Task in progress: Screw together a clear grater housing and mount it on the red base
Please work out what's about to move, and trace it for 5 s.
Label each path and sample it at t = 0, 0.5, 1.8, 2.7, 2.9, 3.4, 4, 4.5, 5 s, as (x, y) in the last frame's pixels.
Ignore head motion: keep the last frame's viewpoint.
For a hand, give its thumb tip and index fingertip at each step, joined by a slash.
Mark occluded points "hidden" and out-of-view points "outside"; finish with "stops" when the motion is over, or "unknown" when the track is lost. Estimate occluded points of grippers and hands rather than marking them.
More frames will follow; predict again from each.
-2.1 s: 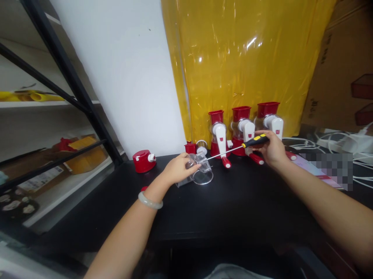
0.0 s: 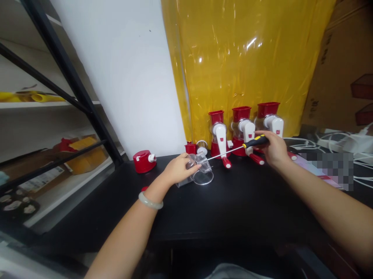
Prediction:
right hand: (262, 132)/(257, 133) (269, 127)/(259, 136) (263, 133)/(258, 133) (265, 133)/(259, 133) (261, 131)/(259, 135) (266, 133)/(259, 134) (262, 131)/(258, 132) (267, 133)/(259, 133) (261, 133)/(259, 134)

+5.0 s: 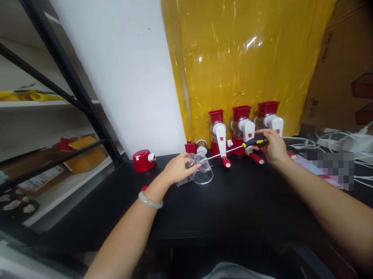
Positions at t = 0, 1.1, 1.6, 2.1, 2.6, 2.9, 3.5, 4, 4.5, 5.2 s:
left hand: (201, 165)/(188, 170) (201, 165)/(190, 171) (201, 166)/(196, 167) (200, 165)/(195, 168) (200, 165)/(192, 170) (200, 165)/(193, 169) (200, 165)/(193, 169) (200, 165)/(192, 170) (200, 165)/(192, 170) (200, 166)/(194, 167)
right hand: (261, 132)/(258, 133) (260, 130)/(257, 133) (265, 132)/(258, 133) (261, 128)/(257, 134) (261, 134)/(257, 132) (259, 129)/(259, 132) (262, 132)/(258, 132) (268, 128)/(258, 133) (260, 130)/(258, 132) (264, 133)/(257, 132)

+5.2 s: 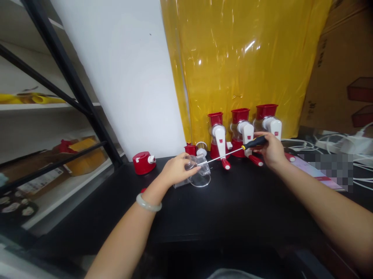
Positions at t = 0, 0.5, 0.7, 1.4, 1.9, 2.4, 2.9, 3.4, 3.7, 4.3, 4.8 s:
clear plastic grater housing: (196, 172) (188, 167) (185, 165) stops
black and yellow screwdriver: (238, 150) (229, 149) (227, 150) (224, 152) stops
left hand: (200, 168)/(194, 169) (189, 163)/(184, 165) (186, 162)/(183, 163) (186, 163)/(183, 164) (186, 164)/(183, 164) (188, 160)/(181, 167) stops
right hand: (262, 135)/(256, 134) (250, 137)/(248, 140) (247, 139)/(246, 145) (247, 147)/(242, 143) (245, 141)/(245, 147) (246, 145)/(244, 145) (246, 140)/(243, 147) (248, 148)/(243, 145) (244, 142)/(242, 145) (247, 148)/(242, 146) (244, 142)/(241, 148)

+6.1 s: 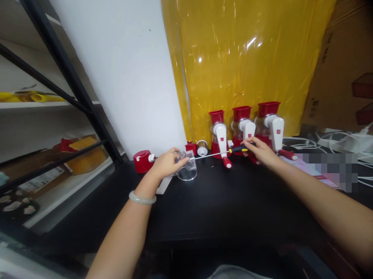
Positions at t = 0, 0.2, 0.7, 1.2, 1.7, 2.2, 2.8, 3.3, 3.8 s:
right hand: (243, 143)/(243, 144) (243, 141)/(243, 146) (241, 146)/(242, 143) (242, 145)/(244, 145) (247, 150)/(244, 142) (244, 144)/(244, 141) (244, 141)/(245, 145) (245, 142)/(242, 141) (246, 138)/(246, 145)

